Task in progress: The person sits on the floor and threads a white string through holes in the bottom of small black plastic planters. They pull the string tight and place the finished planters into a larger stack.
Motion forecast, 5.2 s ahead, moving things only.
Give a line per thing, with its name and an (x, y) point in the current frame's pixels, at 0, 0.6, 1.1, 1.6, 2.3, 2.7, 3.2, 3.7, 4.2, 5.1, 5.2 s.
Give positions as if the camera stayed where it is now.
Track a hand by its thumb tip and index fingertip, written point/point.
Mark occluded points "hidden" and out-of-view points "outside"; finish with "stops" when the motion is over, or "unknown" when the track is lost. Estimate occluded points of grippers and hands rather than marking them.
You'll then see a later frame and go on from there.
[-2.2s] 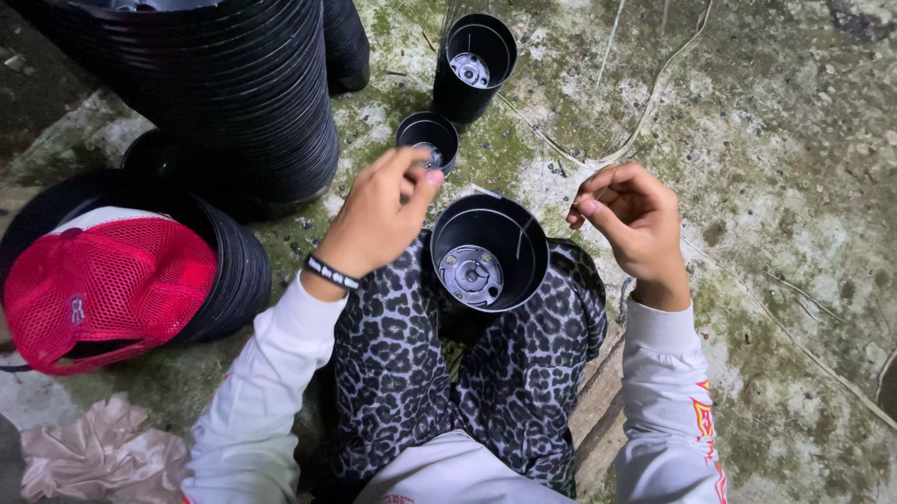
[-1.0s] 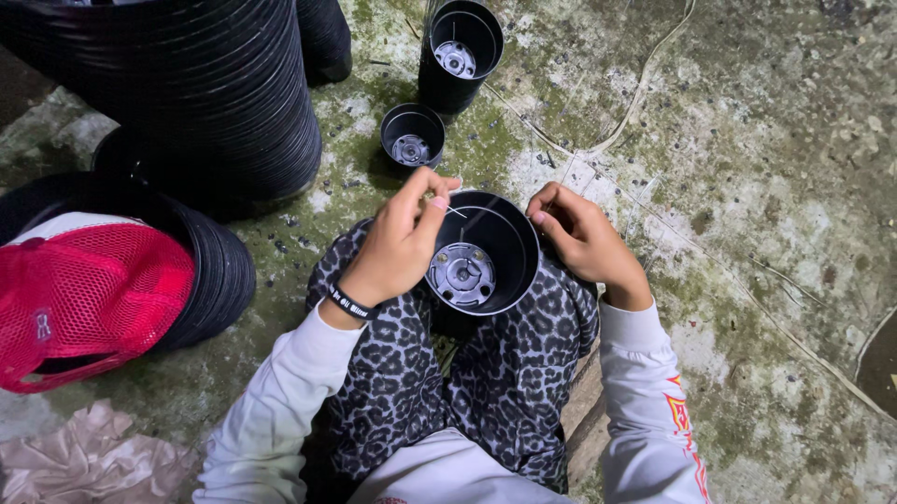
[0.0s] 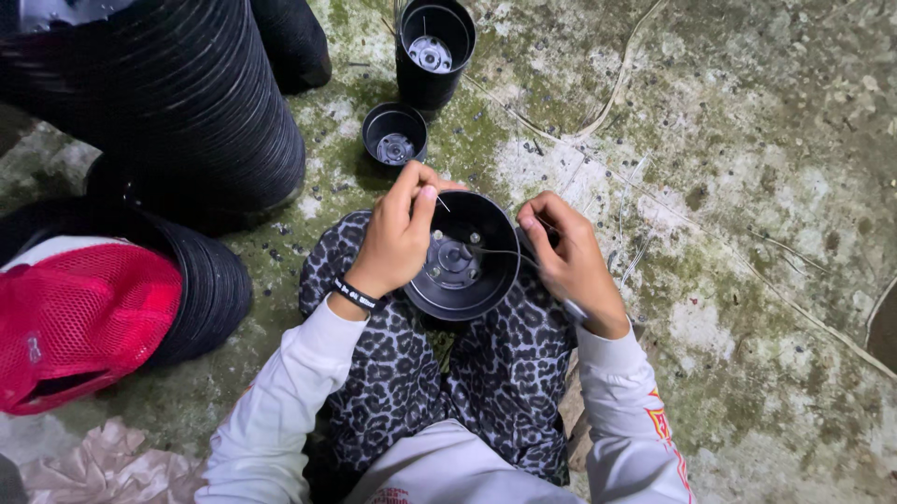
small black plastic planter: (462, 255) (442, 244) (449, 260) (449, 264) (440, 259) (436, 261) (426, 264) (432, 255) (439, 246) (451, 245) (450, 246)
thin white wire hanger: (496, 252) (386, 355) (344, 377) (343, 381) (325, 390) (302, 408) (225, 367) (246, 359) (337, 348) (394, 337) (403, 327)
left hand: (431, 183)/(435, 189) (434, 160)/(438, 169) (423, 176)/(423, 184) (427, 179)/(427, 186) (424, 177)/(426, 181) (425, 176)/(429, 185) (427, 172)/(430, 185) (423, 177)/(426, 181) (414, 172)/(412, 178) (431, 174)/(427, 180) (432, 173)/(427, 178)
right hand: (524, 219)/(525, 225) (515, 223)/(509, 220) (513, 261)/(507, 257) (511, 265)/(514, 259) (511, 253)/(504, 248) (503, 247)/(502, 251) (490, 256)/(485, 256) (518, 240)/(518, 227) (492, 249)/(517, 212) (512, 236)/(518, 212) (511, 237)/(516, 211)

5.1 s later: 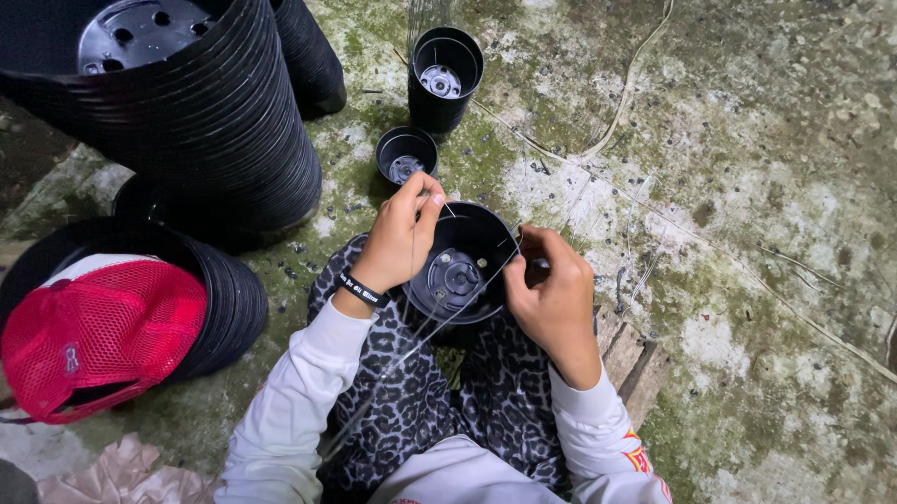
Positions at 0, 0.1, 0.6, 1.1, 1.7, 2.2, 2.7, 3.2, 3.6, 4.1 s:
small black plastic planter: (461, 263) (460, 264) (464, 263) (475, 308) (475, 298) (474, 295) (466, 293) (465, 296) (469, 300) (470, 302)
thin white wire hanger: (406, 353) (415, 344) (568, 191) (560, 212) (545, 220) (499, 265) (418, 147) (435, 163) (463, 277) (483, 285)
left hand: (441, 196)/(437, 201) (442, 195)/(438, 200) (442, 198)/(438, 204) (444, 204)/(448, 210) (457, 210)/(460, 214) (413, 233)/(421, 232) (362, 262)/(370, 259) (359, 266)/(366, 263) (359, 264)/(364, 260) (368, 265)/(373, 261)
right hand: (519, 254)/(525, 231) (519, 255)/(523, 230) (522, 252)/(519, 236) (505, 257)/(494, 243) (500, 243)/(498, 234) (494, 241)/(499, 237) (471, 261)/(492, 208) (474, 248)/(493, 208) (483, 247)/(496, 216) (485, 244)/(500, 213)

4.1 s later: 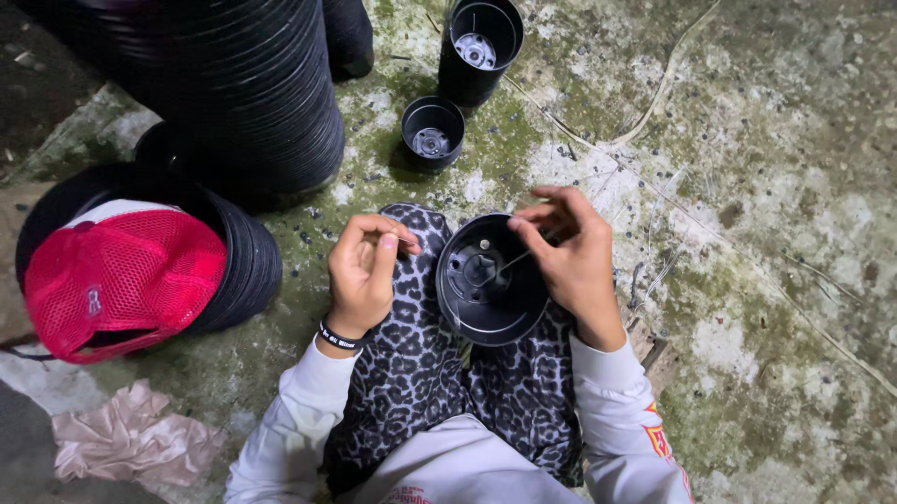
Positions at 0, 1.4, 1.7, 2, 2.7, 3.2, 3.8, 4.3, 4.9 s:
small black plastic planter: (492, 280) (483, 253) (483, 251) (483, 251) (482, 252) (486, 249) stops
thin white wire hanger: (507, 263) (449, 102) (449, 110) (452, 112) (458, 111) (433, 112) (465, 113) (476, 113) (432, 110)
left hand: (391, 235)/(396, 232) (461, 260)/(461, 246) (466, 257)/(467, 245) (470, 255)/(471, 244) (479, 258)/(479, 251) (477, 260)/(486, 257) (476, 257)/(488, 247) (485, 254)/(495, 246) (483, 263)/(487, 236)
right hand: (512, 222)/(530, 190) (508, 250)/(501, 236) (508, 248)/(502, 236) (508, 249)/(501, 235) (500, 249)/(500, 241) (499, 250)/(499, 243) (501, 249)/(502, 244) (498, 251)/(498, 244) (491, 266)/(500, 239)

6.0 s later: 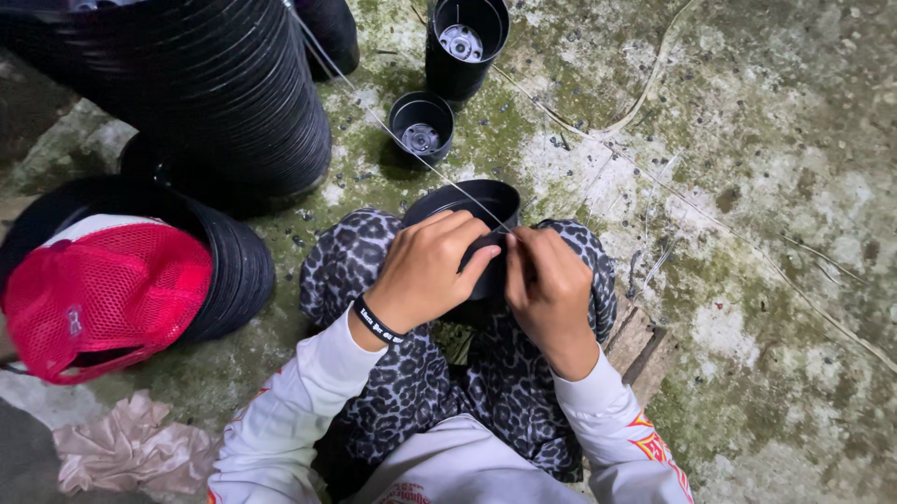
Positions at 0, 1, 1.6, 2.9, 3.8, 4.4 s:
small black plastic planter: (465, 235) (463, 234) (460, 234) (457, 224) (461, 220) (462, 215)
thin white wire hanger: (378, 119) (420, 120) (426, 123) (431, 115) (432, 119) (439, 110)
left hand: (494, 250)/(482, 236) (496, 252)/(490, 246) (497, 251)/(489, 247) (495, 249)/(488, 250) (498, 258)/(490, 268) (500, 258)/(493, 267)
right hand: (512, 238)/(516, 234) (514, 246)/(512, 244) (514, 246)/(512, 245) (512, 241)/(513, 244) (518, 251)/(524, 263) (514, 254)/(522, 260)

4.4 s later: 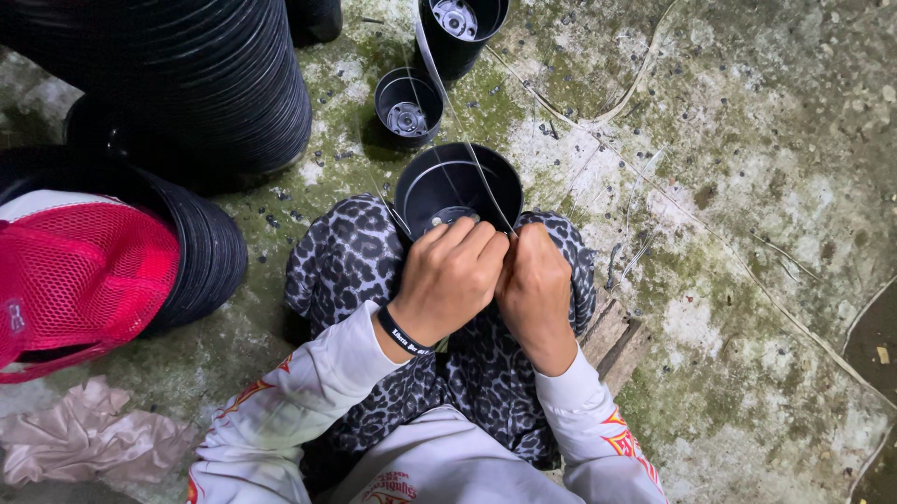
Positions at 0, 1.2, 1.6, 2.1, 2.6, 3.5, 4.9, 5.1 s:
small black plastic planter: (458, 203) (469, 226) (468, 234) stops
thin white wire hanger: (442, 91) (480, 97) (490, 96) (501, 97) (544, 100) (512, 105) (473, 94) (456, 90)
left hand: (498, 250)/(490, 259) (492, 265)/(476, 263) (493, 270)/(477, 264) (494, 272)/(478, 269) (494, 275)/(486, 267) (487, 269)/(484, 261) (492, 248)/(483, 258) (496, 255)/(489, 259)
right hand: (508, 245)/(516, 252) (508, 264)/(519, 254) (502, 264)/(514, 262) (514, 263)/(513, 263) (506, 280)/(509, 274) (498, 272)/(508, 256) (495, 267)/(505, 261) (496, 265)/(504, 260)

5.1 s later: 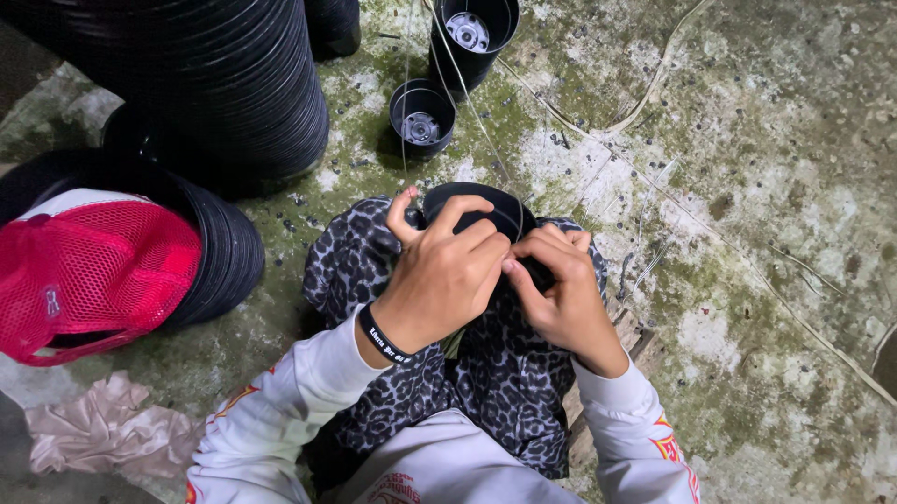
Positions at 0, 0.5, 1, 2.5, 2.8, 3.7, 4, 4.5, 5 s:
small black plastic planter: (478, 237) (481, 236) (480, 238) (479, 239) (481, 238) (486, 243) (485, 241) (482, 241) (495, 169)
thin white wire hanger: (467, 98) (547, 97) (504, 97) (482, 100) (504, 101) (526, 102) (523, 109) (526, 107) (528, 60)
left hand: (503, 256)/(497, 260) (502, 247)/(501, 246) (506, 251)/(510, 247) (504, 242)/(503, 247) (506, 226)/(505, 229) (515, 243)/(515, 245) (515, 244)/(515, 246) (510, 244)/(519, 228) (513, 220)/(504, 199)
right hand: (504, 267)/(512, 262) (505, 264)/(508, 255) (500, 268)/(504, 256) (509, 260)/(508, 256) (493, 281)/(511, 262) (511, 281)/(511, 272) (511, 291)/(508, 276) (506, 269)/(515, 264) (547, 191)/(556, 188)

